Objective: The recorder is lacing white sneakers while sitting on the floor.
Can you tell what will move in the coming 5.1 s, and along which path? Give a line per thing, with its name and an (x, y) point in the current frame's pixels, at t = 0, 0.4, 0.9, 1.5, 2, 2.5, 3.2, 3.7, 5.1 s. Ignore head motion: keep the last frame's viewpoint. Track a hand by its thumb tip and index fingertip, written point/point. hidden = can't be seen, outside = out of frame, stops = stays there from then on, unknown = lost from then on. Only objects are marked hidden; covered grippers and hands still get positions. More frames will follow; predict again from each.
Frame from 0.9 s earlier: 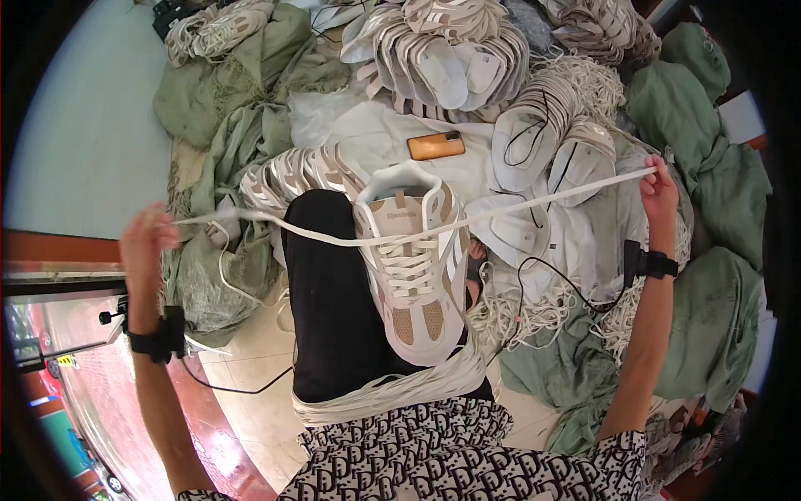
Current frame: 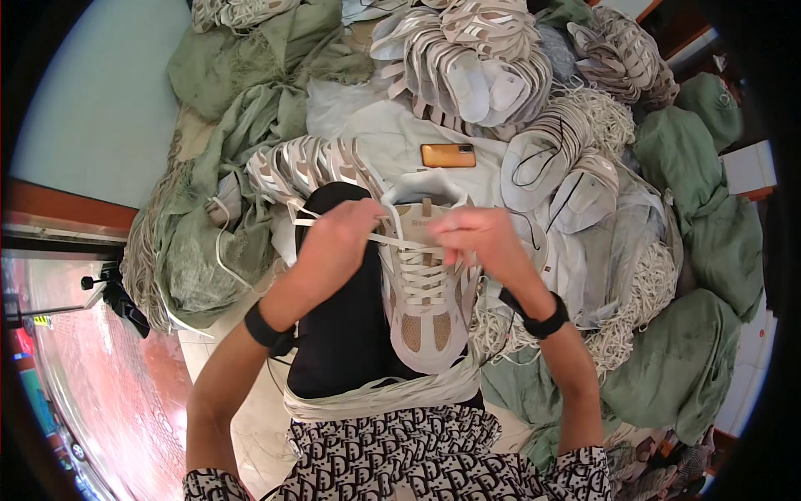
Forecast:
flat cream shoelace: (416, 247) (405, 253) (410, 257) (411, 260) (417, 256) (415, 262) (429, 268) (424, 268) (425, 246)
left hand: (371, 223)/(379, 216) (377, 245)/(381, 240) (382, 261)/(388, 249) (386, 252)/(393, 237) (380, 247)/(390, 234) (380, 244)/(374, 242) (437, 260)/(435, 258) (432, 243)/(432, 244) (318, 177)/(339, 166)
right hand: (446, 239)/(436, 235) (420, 259)/(416, 264) (415, 271)/(408, 267) (428, 267)/(423, 270) (457, 254)/(452, 246) (455, 269)/(451, 257) (448, 257)/(453, 253) (453, 253)/(455, 252) (562, 204)/(551, 202)

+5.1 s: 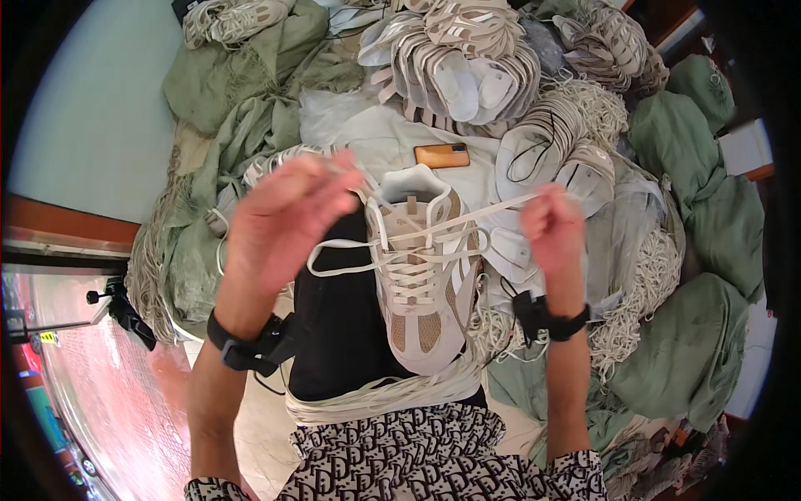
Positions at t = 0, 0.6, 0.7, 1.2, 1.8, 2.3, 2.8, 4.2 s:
flat cream shoelace: (411, 242) (411, 236) (411, 235) (410, 238) (396, 252) (400, 259) (412, 247) (415, 252)
left hand: (299, 179)/(319, 167) (171, 181)/(170, 176) (160, 179)/(161, 174) (342, 191)/(349, 191) (365, 232)/(363, 233) (377, 243)/(377, 241) (373, 243)/(373, 235) (419, 227)/(418, 228)
right hand: (551, 193)/(540, 191) (618, 191)/(612, 188) (619, 193)/(614, 190) (489, 217)/(487, 212) (407, 267)/(411, 260) (414, 263)/(413, 255) (464, 243)/(458, 238) (443, 242)/(448, 238)

